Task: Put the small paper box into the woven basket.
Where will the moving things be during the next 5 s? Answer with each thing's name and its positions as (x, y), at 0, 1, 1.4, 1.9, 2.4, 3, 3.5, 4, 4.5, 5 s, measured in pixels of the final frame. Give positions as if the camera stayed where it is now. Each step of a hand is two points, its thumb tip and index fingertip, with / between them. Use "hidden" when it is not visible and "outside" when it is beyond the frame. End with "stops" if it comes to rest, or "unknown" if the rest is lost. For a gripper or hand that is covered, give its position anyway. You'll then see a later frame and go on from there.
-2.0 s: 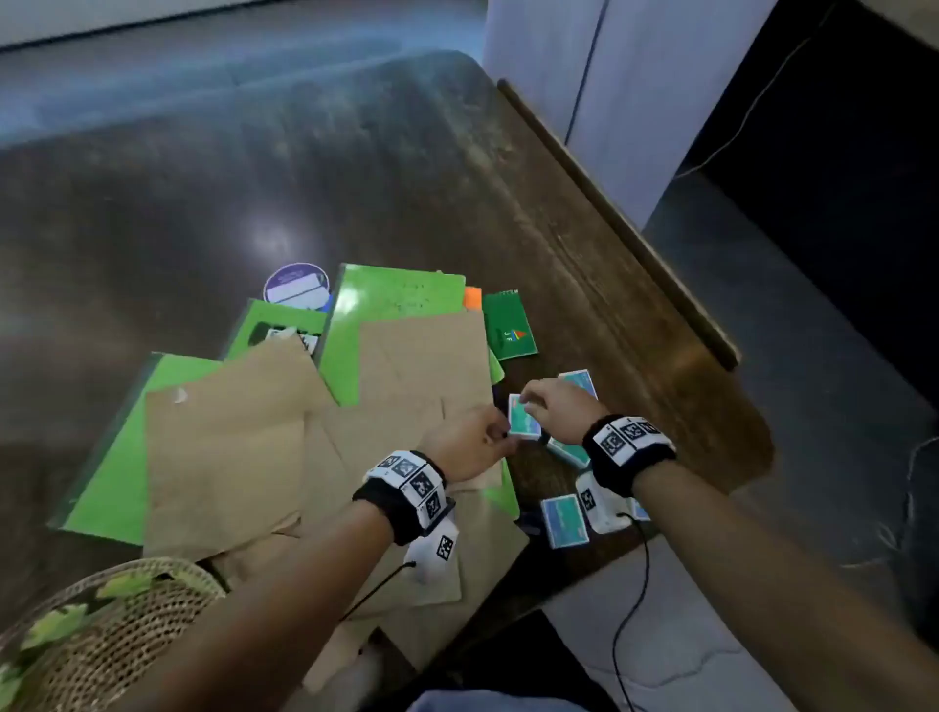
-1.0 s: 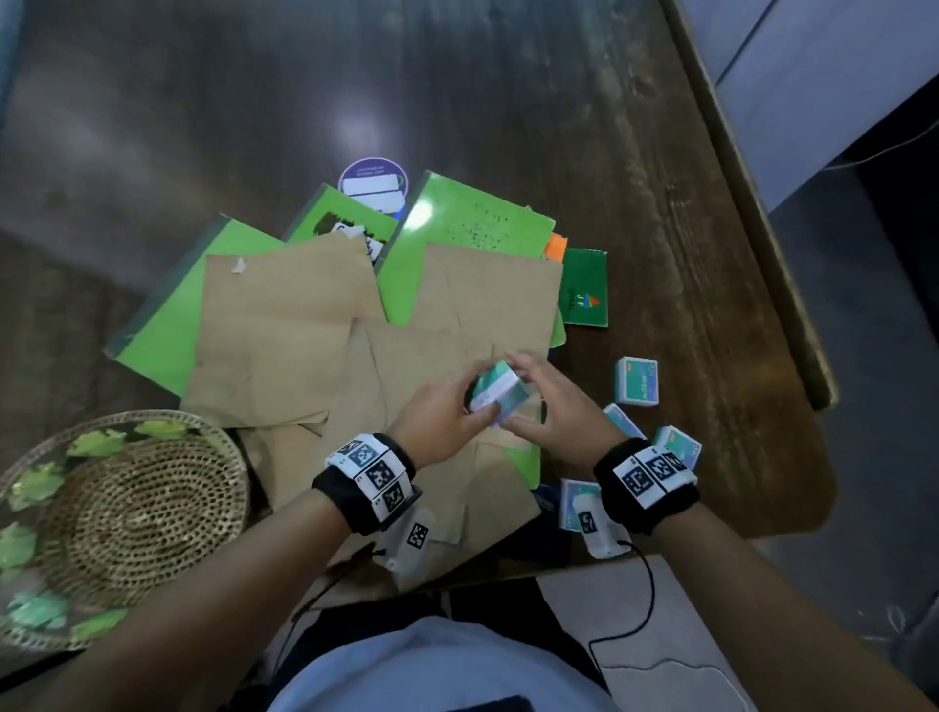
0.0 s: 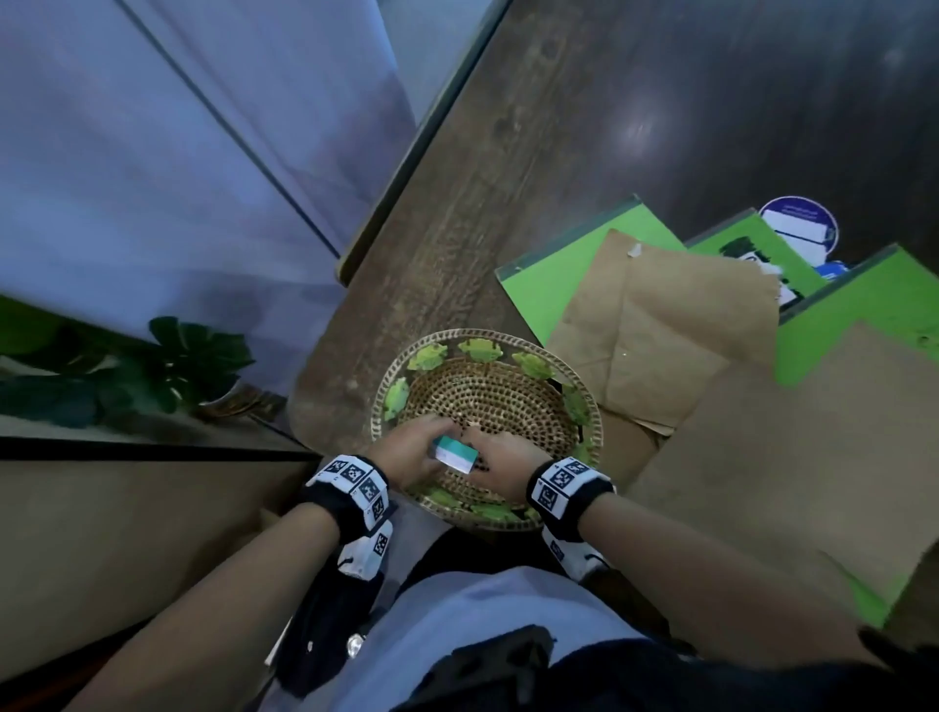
small teal and white paper box: (922, 691) (922, 691) (922, 691) (918, 693) (931, 679) (769, 535) (502, 426) (450, 435) (458, 443) (462, 442)
left hand: (441, 460)/(455, 444) (487, 475)/(493, 434) (689, 535)/(700, 502) outside outside (789, 572)/(797, 522) (488, 446)/(499, 418) (438, 446)/(442, 422) (437, 469)/(456, 418) (442, 468)/(458, 420)
right hand: (469, 470)/(462, 435) (487, 473)/(491, 433) (709, 527)/(703, 506) outside outside (781, 576)/(787, 547) (513, 449)/(516, 425) (451, 462)/(458, 426) (460, 481)/(470, 435) (459, 483)/(472, 431)

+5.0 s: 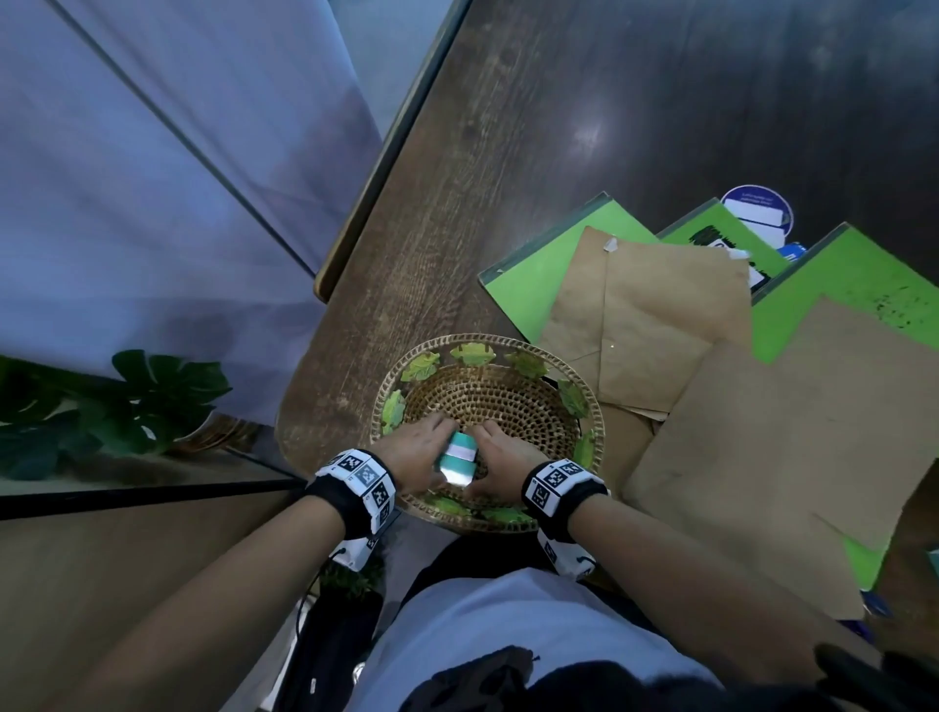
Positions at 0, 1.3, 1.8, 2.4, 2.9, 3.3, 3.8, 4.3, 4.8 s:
small teal and white paper box: (461, 449) (435, 436) stops
small teal and white paper box: hidden outside outside (690, 492) (514, 464) (500, 473) (500, 473) (491, 472) (482, 470)
left hand: (446, 477)/(457, 427) outside outside (700, 521)/(708, 465) (515, 484)/(514, 440) (488, 486)/(490, 449) (484, 480)/(487, 446) (583, 480)/(586, 437) (928, 556)/(919, 531)
right hand: (466, 491)/(472, 437) outside outside (701, 522)/(703, 473) (511, 488)/(526, 454) (511, 495)/(511, 458) (511, 496)/(508, 452) (605, 477)/(609, 428) (925, 567)/(928, 537)

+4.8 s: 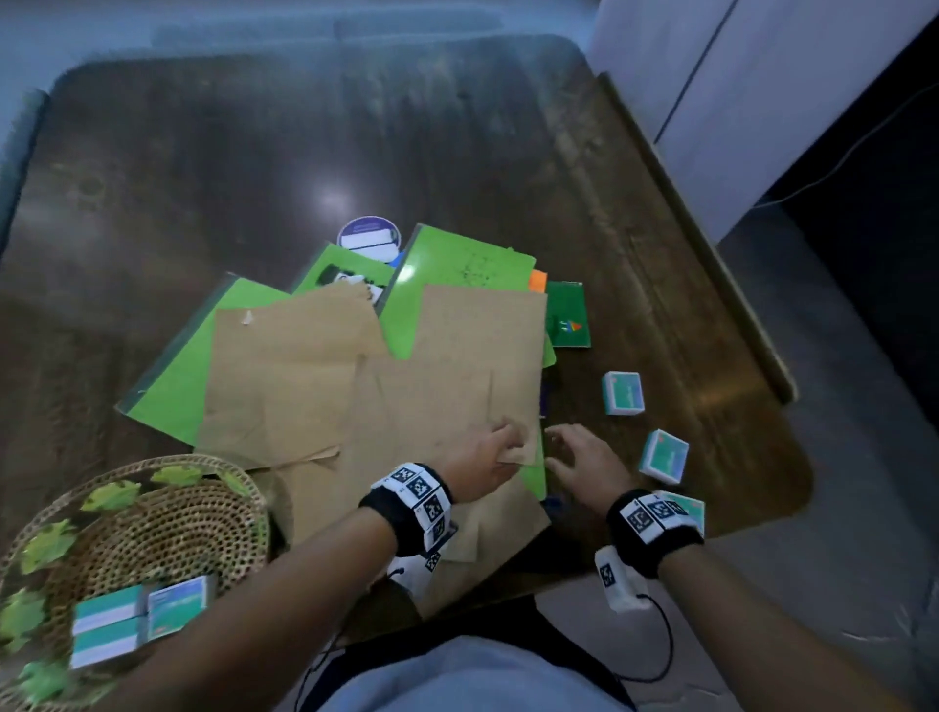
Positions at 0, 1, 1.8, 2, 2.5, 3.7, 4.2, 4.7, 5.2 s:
small teal and white paper box: (624, 392) (615, 402) (277, 518) (188, 575) (169, 611) stops
small teal and white paper box: (665, 457) (665, 457) (665, 457) (665, 457) (665, 457) (665, 457) (651, 455) (642, 446) (571, 454)
left hand: (519, 461)/(517, 441) (601, 401)/(613, 378) (276, 542)/(272, 495) (186, 599)/(182, 549) (164, 634)/(164, 581) (336, 523)/(344, 502) (607, 472)/(605, 453) (635, 475)/(626, 425) (573, 475)/(564, 429)
right hand: (546, 463)/(544, 437) (606, 415)/(622, 393) (284, 540)/(286, 492) (198, 599)/(210, 547) (178, 637)/(185, 579) (396, 502)/(397, 481) (642, 467)/(651, 425) (634, 450)/(653, 422) (581, 476)/(565, 432)

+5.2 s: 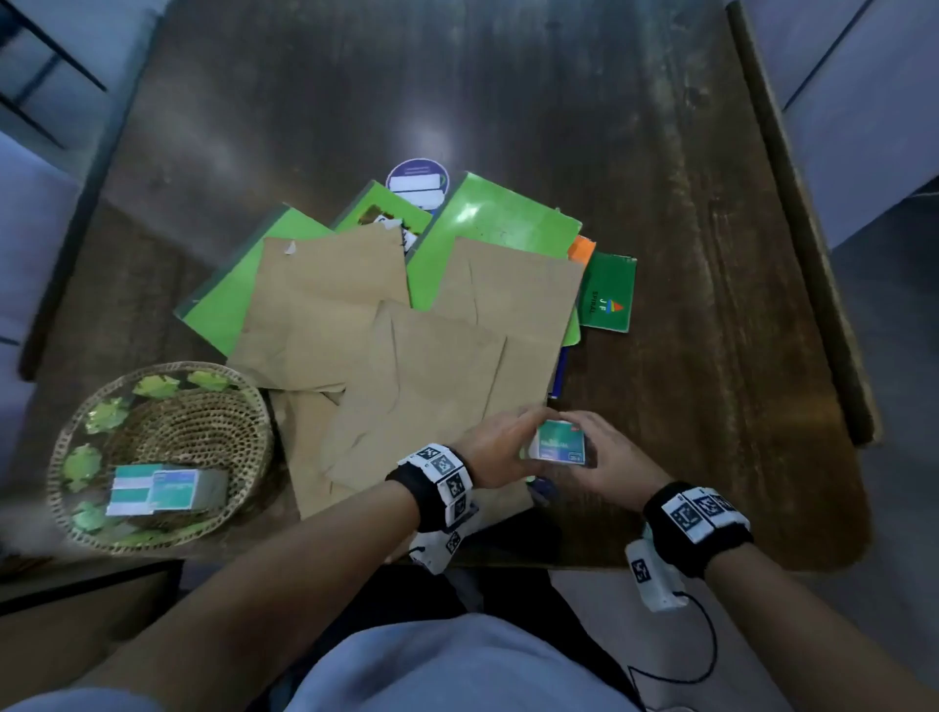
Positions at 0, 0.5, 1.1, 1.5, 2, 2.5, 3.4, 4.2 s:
small teal and white paper box: (559, 442) (270, 453) (82, 491) (104, 490) (115, 486) stops
small teal and white paper box: (669, 529) (669, 529) (669, 529) (669, 529) (669, 529) (669, 529) (669, 528) (555, 470)
left hand: (550, 464)/(555, 414) (286, 472)/(287, 424) (125, 507)/(94, 458) (144, 512)/(120, 457) (135, 504)/(117, 451) (299, 451)/(310, 423) (640, 528)/(653, 469) (547, 492)/(550, 449)
right hand: (560, 467)/(556, 417) (304, 469)/(297, 433) (106, 509)/(101, 449) (120, 495)/(130, 452) (137, 476)/(139, 444) (322, 416)/(312, 409) (664, 555)/(673, 488) (548, 497)/(556, 456)

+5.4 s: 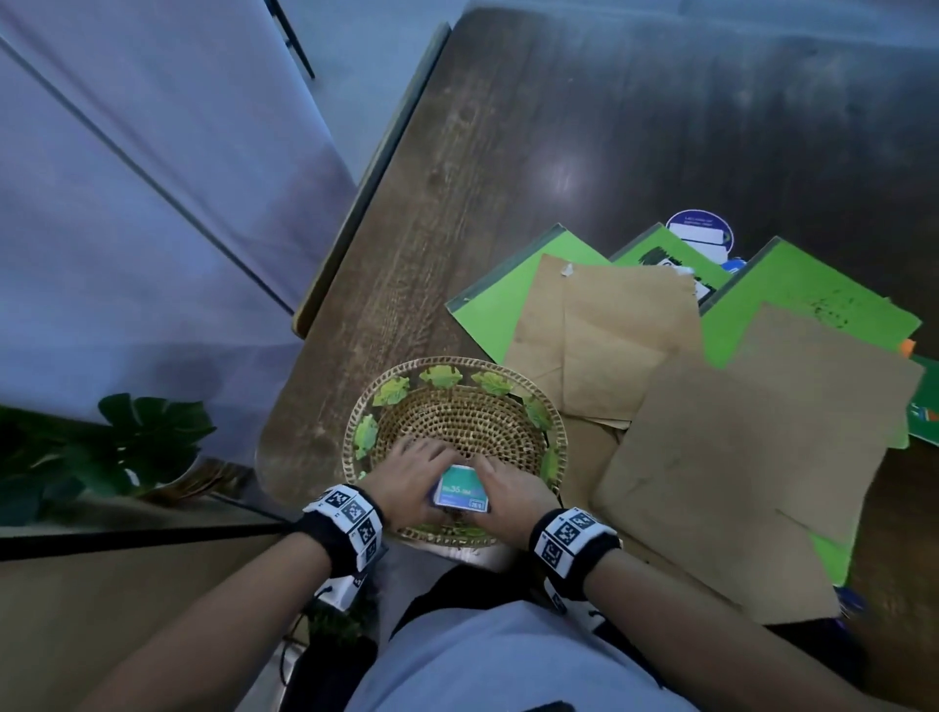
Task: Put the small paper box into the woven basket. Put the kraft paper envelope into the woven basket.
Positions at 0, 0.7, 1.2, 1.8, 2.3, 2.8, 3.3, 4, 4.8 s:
kraft paper envelope: (693, 458) (693, 458) (693, 458) (712, 473) (720, 513) (749, 521) (747, 524) (747, 524) (774, 502)
kraft paper envelope: (814, 411) (814, 411) (814, 411) (814, 411) (814, 411) (814, 403) (849, 375) (727, 469) (736, 483)
left hand: (454, 516)/(462, 461) (433, 508)/(449, 461) (501, 458)/(516, 413) (660, 423)/(638, 407) (655, 479)/(640, 452) (681, 454)/(648, 428) (737, 400)/(704, 375) (670, 456)/(662, 450) (694, 469)/(689, 449)
right hand: (468, 508)/(473, 468) (469, 501)/(467, 468) (520, 486)/(531, 424) (763, 473)/(791, 462) (825, 471)/(835, 463) (877, 451)/(890, 440) outside (816, 466)/(818, 473) (801, 487)/(820, 468)

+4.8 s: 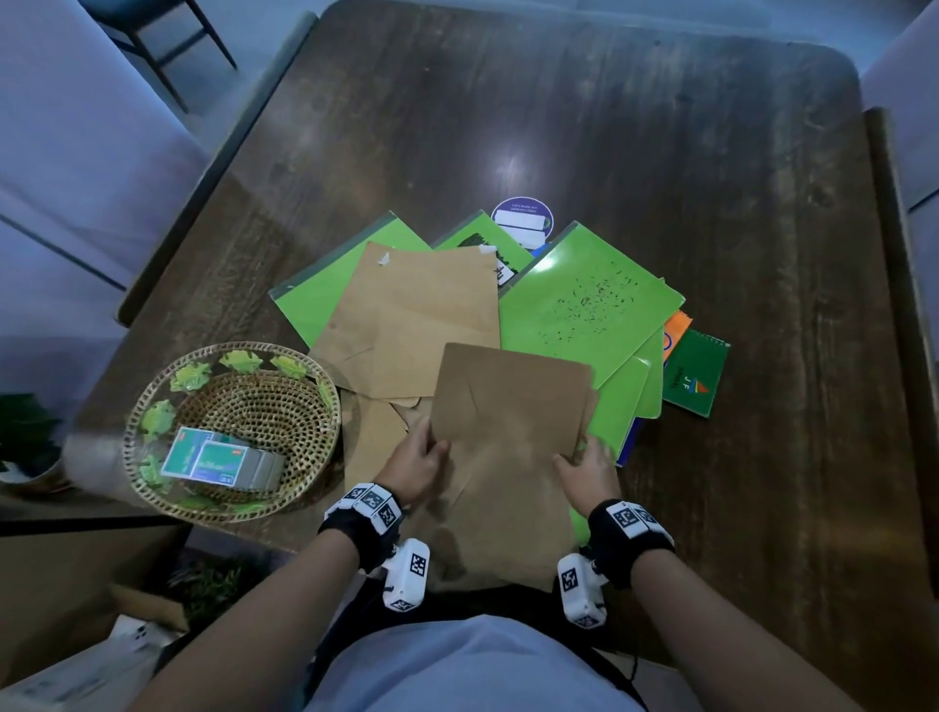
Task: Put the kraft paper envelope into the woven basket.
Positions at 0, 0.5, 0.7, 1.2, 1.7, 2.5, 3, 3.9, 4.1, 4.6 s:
kraft paper envelope: (506, 455) (578, 432) (580, 435) (595, 425) (595, 425) (595, 425) hidden hidden hidden hidden
kraft paper envelope with tape bits: (434, 320) (434, 320) (434, 320) (440, 320) (448, 325) (558, 369) (581, 433) (584, 418) stops
kraft paper envelope with torn flap: (348, 320) (348, 320) (348, 320) (348, 320) (348, 320) (348, 320) (348, 320) (393, 316) (392, 315) (431, 294)
left hand: (447, 442)/(450, 424) (526, 414)/(518, 393) (518, 406)/(503, 381) (400, 319)/(388, 315) (393, 329)/(385, 327) (487, 368)/(485, 361) (513, 415)/(514, 415) (370, 313)/(345, 305) (351, 312)/(329, 305) (371, 277)/(374, 273)
right hand: (554, 456)/(583, 438) (632, 434)/(650, 426) (634, 428)/(660, 415) (481, 333)/(495, 320) (470, 333)/(497, 324) (632, 382)/(628, 377) (638, 425)/(660, 416) (425, 319)/(442, 316) (425, 312)/(437, 316) (492, 289)/(493, 290)

